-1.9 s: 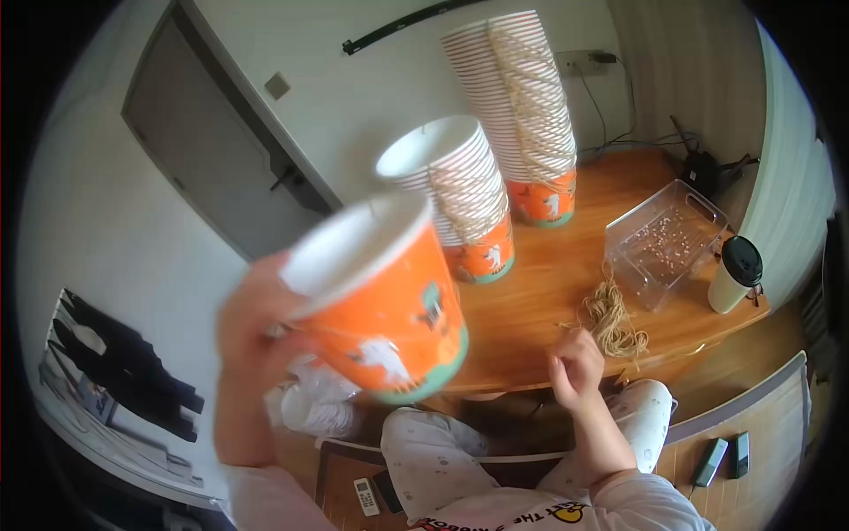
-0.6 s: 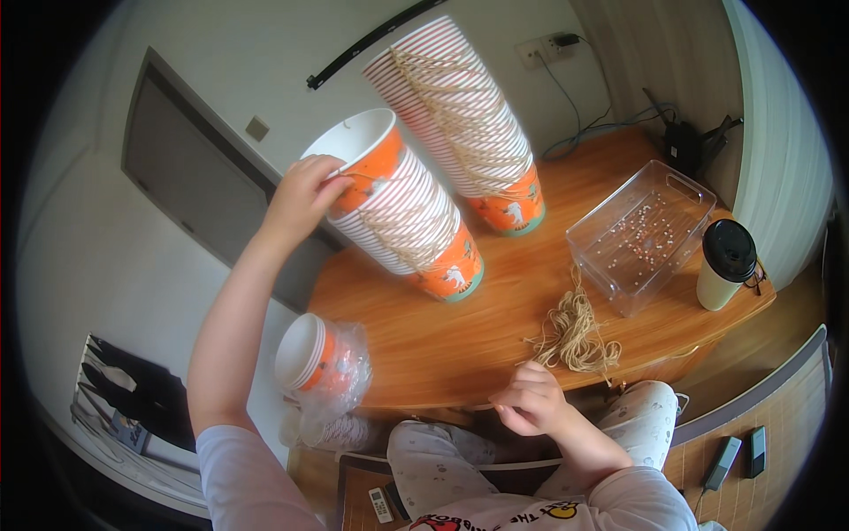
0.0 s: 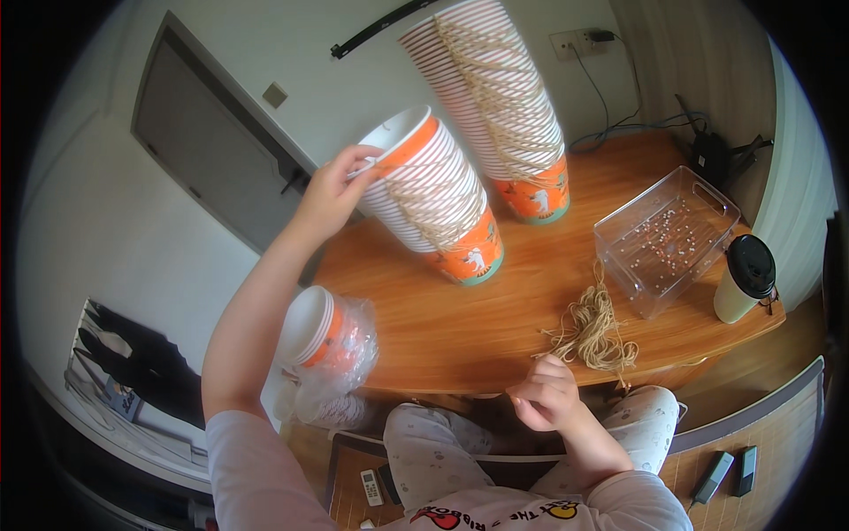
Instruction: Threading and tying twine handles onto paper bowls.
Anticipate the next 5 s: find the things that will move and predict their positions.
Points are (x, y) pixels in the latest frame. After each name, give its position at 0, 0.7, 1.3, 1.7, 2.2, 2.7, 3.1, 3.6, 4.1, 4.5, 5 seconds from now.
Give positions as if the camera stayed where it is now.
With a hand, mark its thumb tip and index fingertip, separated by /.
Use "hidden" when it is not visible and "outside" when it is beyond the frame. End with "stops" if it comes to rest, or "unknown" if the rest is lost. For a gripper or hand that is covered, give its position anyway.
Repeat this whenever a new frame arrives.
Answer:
orange paper bowl with twine handle: (395, 142) (392, 145) (377, 165) stops
orange paper bowl with white inside: (308, 327) (308, 327) (308, 327) (308, 327) (294, 327) (279, 332) (221, 345) (385, 353) (421, 350) (399, 363) (403, 364)
left hand: (374, 172)/(379, 159) (368, 184)/(380, 159) (390, 210)/(383, 157) (326, 325)/(311, 297) (310, 356)/(312, 354) (300, 337)/(296, 335) (257, 314)/(247, 305) (400, 430)/(368, 396) (413, 409)/(409, 399) (402, 407)/(398, 392) (407, 400)/(406, 382)

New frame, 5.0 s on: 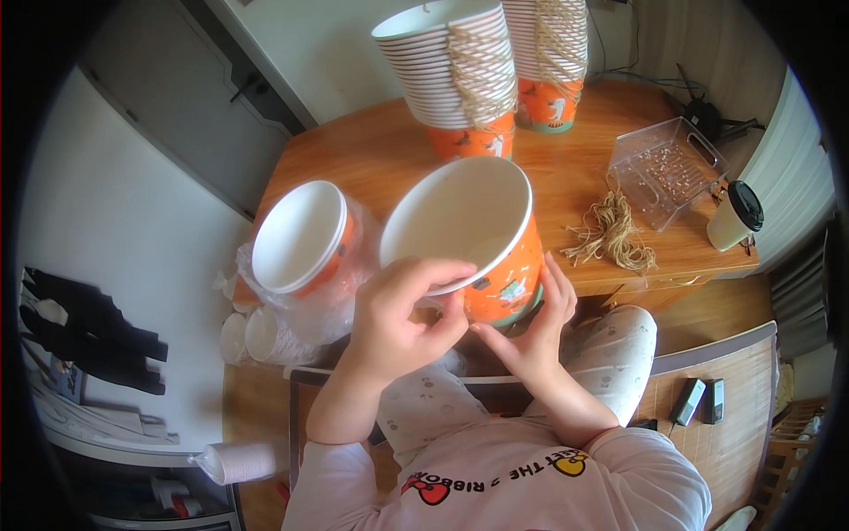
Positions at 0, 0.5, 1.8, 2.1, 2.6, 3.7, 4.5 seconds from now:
orange paper bowl with white inside: (464, 239) (499, 228) (524, 221) (521, 223) (517, 219) (496, 226) (493, 249)
left hand: (454, 293)/(462, 266) (483, 295)/(490, 266) (501, 309)/(516, 278) (503, 305)/(513, 280) (493, 299)/(502, 278) (488, 296)/(490, 237) (670, 138)/(672, 127)
right hand: (473, 327)/(545, 265) (478, 326)/(550, 268) (486, 322)/(554, 267) stops

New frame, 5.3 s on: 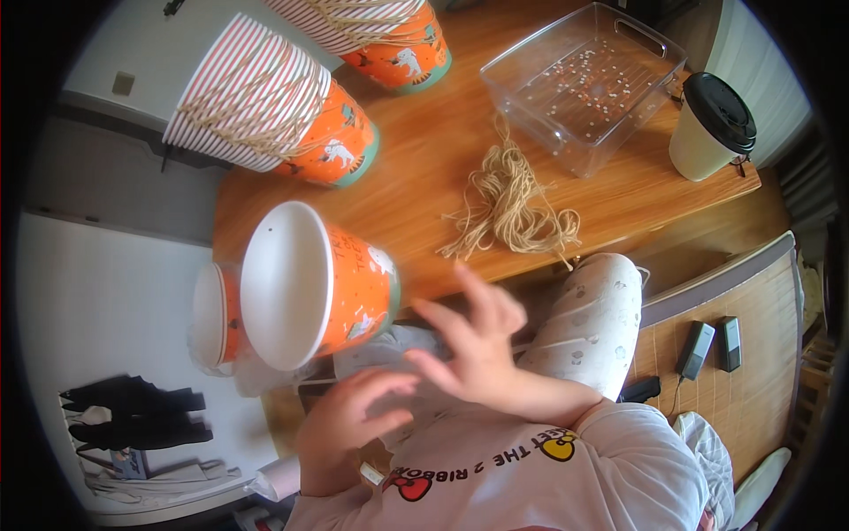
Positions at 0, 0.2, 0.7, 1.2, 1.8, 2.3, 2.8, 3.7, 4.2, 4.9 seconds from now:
orange paper bowl with white inside: (316, 285) (316, 285) (316, 285) (316, 285) (316, 285) (316, 285) (316, 285) (316, 285) (302, 269) (299, 270)
piece of twine: hidden hidden hidden hidden (409, 335) (414, 336) (391, 383) (379, 385) (343, 337) (342, 327)
left hand: (406, 420)/(413, 379) (373, 376)/(374, 344) (496, 292)/(510, 265) (513, 213)/(500, 187) (396, 354)/(425, 325) (380, 353)/(421, 365) (359, 375)/(424, 387) (383, 377)/(396, 380) (345, 342)/(340, 347) (344, 333)/(338, 332)
right hand: (418, 348)/(429, 300) (546, 269)/(551, 245) (544, 235)/(542, 212) unknown

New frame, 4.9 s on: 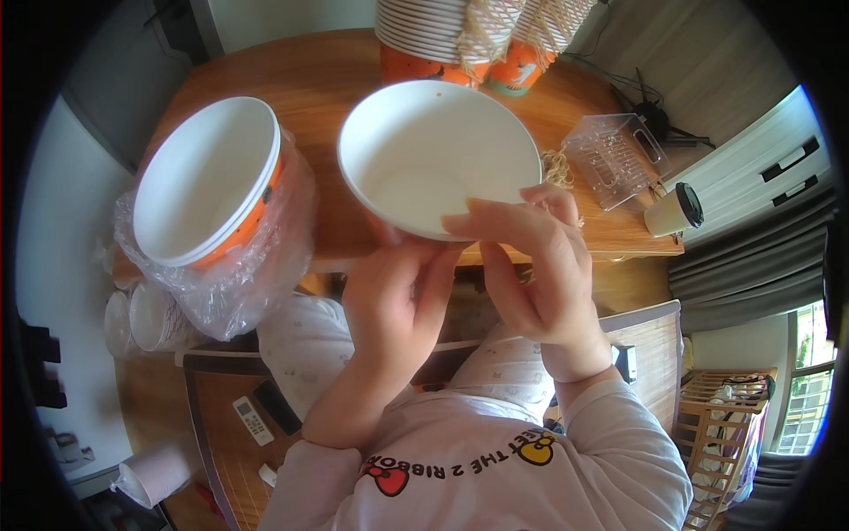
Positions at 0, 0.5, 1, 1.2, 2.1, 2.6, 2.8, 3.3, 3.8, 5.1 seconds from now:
piece of twine: (455, 248) (458, 244) (449, 259) (447, 253) (448, 267) (455, 282) (445, 277) (446, 266) (448, 272) (427, 268)
left hand: (449, 257)/(445, 254) (448, 257)/(439, 257) (438, 272)/(451, 270) (446, 272)/(453, 267) (447, 274)/(457, 262) (451, 275)/(454, 267) (450, 279)/(451, 265) (446, 279)/(447, 262) (446, 282)/(447, 266) (423, 271)/(421, 266)
right hand: (494, 240)/(472, 209) (476, 243)/(459, 189) (472, 333)/(469, 333) (473, 329)/(482, 323) (470, 309)/(500, 285) (451, 323)/(481, 298) (437, 306)/(467, 282) (447, 296)/(475, 317) (462, 296)/(473, 310) (432, 264)/(466, 272)

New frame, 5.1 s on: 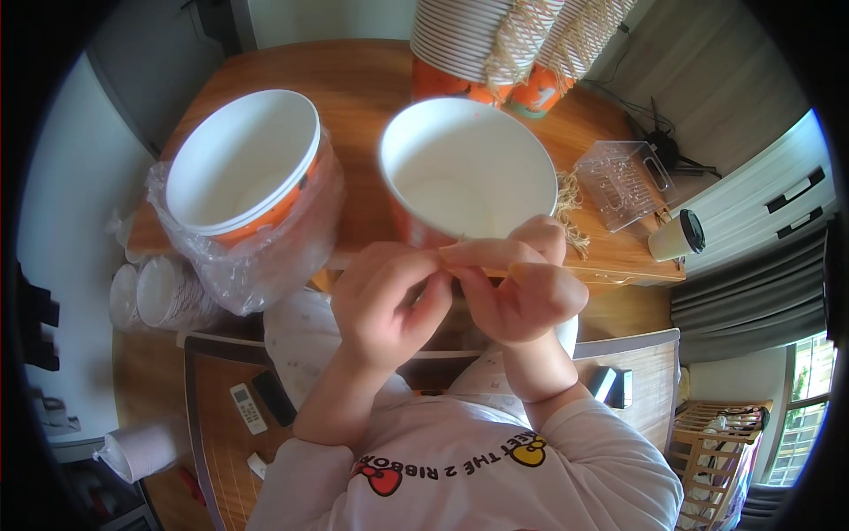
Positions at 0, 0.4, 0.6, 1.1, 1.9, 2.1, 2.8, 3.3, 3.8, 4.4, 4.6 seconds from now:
piece of twine: (444, 263) (454, 257) (451, 260) (453, 268) (457, 266) (455, 269) (457, 272) stops
left hand: (439, 267)/(439, 260) (444, 269)/(437, 258) (443, 272)/(439, 261) (438, 281)/(441, 272) (441, 281)/(438, 268) (440, 277)/(436, 266) (440, 273)/(440, 263) (451, 276)/(446, 269) (451, 277)/(449, 266) (455, 275)/(450, 267) (448, 269)/(443, 263)
right hand: (449, 260)/(481, 267) (461, 262)/(497, 268) (449, 270)/(478, 264) (459, 273)/(493, 265) (461, 267)/(505, 274) (463, 267)/(504, 280) (470, 271)/(513, 291) (472, 276)/(519, 279) (477, 272)/(523, 277) (476, 267)/(521, 280) (472, 273)/(518, 287)

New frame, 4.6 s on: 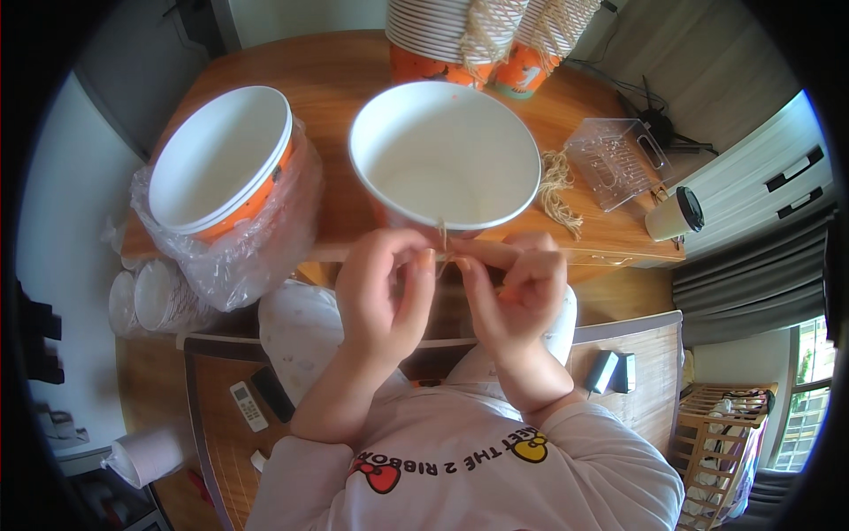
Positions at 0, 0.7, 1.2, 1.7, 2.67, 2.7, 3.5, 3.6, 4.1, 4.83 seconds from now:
orange paper bowl with white inside: (444, 159) (444, 159) (444, 159) (444, 159) (450, 156) (455, 156) (478, 203) (482, 187) (471, 180) (471, 180)
piece of twine: (443, 254) (443, 247) (435, 260) (438, 258) (479, 310) (490, 304) (524, 197) (523, 202) (521, 240) (552, 235)
left hand: (429, 255)/(423, 248) (433, 252)/(432, 244) (431, 250)/(435, 247) (431, 261)/(433, 254) (495, 235)/(346, 175) (494, 238)/(347, 170) (298, 229)/(310, 212) (325, 268)/(354, 284) (503, 304)/(537, 300) (447, 300)/(462, 326)
right hand: (455, 258)/(502, 270) (445, 255)/(484, 262) (446, 276)/(487, 273) (441, 294)/(462, 269) (512, 422)/(529, 416) (543, 420)/(570, 409) (565, 273)/(577, 268) (543, 269)/(554, 267) (530, 299)/(545, 287) (540, 287)/(548, 281)

